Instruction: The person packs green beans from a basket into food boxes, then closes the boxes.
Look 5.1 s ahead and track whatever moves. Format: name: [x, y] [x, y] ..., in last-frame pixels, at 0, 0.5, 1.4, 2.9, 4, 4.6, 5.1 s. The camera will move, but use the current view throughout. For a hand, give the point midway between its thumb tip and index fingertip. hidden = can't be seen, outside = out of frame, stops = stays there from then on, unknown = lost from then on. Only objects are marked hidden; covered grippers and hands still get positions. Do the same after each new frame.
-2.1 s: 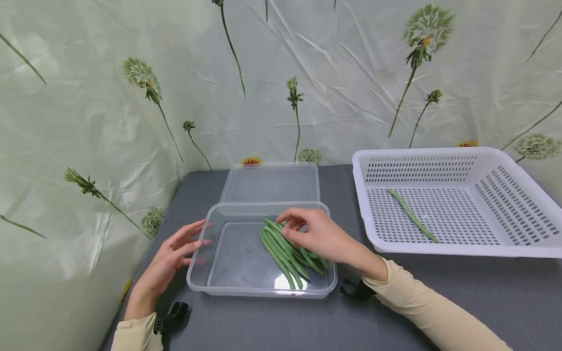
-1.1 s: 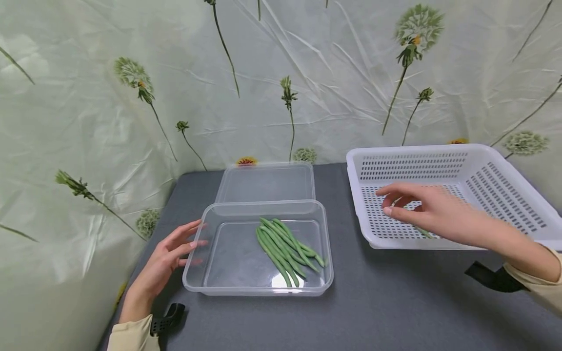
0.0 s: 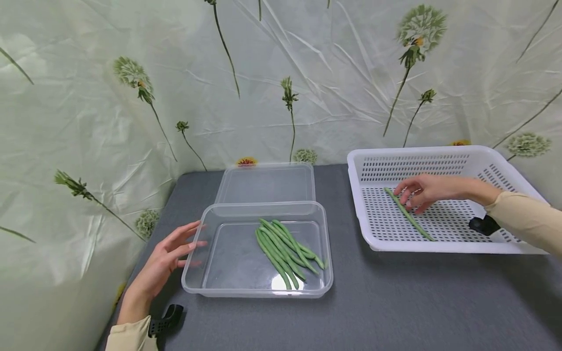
green bean: [408, 215] [404, 215] [410, 193] [324, 217] [288, 245] hidden hidden
right hand: [402, 202] [395, 206] [400, 183] [322, 201] [274, 234] [284, 210] [306, 188]

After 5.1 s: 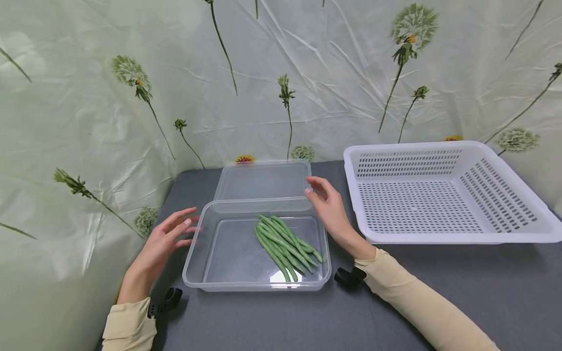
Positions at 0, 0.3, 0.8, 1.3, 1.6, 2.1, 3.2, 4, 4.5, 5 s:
translucent plastic box lid: [264, 181] [264, 181] [264, 181] [264, 179] [265, 173] [262, 166] [260, 155] [254, 168] [246, 178] [253, 220]
left hand: [189, 216] [194, 205] [204, 195] [211, 195] [210, 192] [207, 187] [200, 177] [189, 185] [179, 190] [184, 207]
right hand: [305, 185] [310, 183] [313, 182] [313, 185] [315, 184] [316, 179] [320, 172] [329, 168] [328, 178] [317, 200]

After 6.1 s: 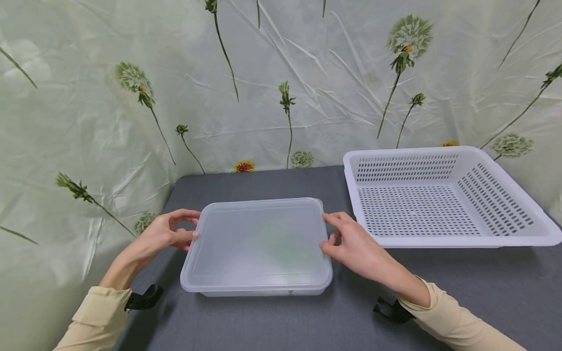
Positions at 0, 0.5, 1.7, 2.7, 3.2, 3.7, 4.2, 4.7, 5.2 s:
left hand: [196, 226] [197, 225] [225, 216] [227, 217] [230, 227] [208, 210] [200, 219] [199, 218] [219, 215]
right hand: [319, 231] [320, 237] [292, 214] [296, 214] [296, 213] [303, 209] [318, 228] [317, 230] [309, 220]

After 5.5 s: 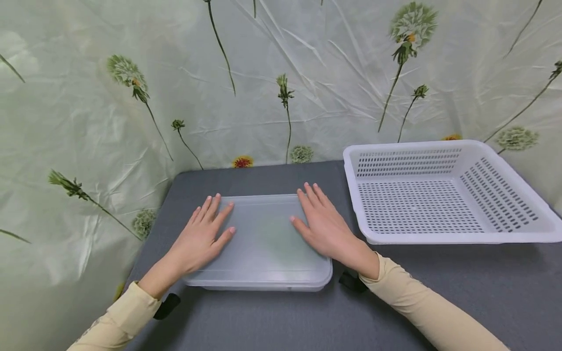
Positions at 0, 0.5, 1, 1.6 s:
left hand: [229, 217] [235, 214] [240, 228] unknown
right hand: [293, 204] [293, 205] [284, 237] unknown

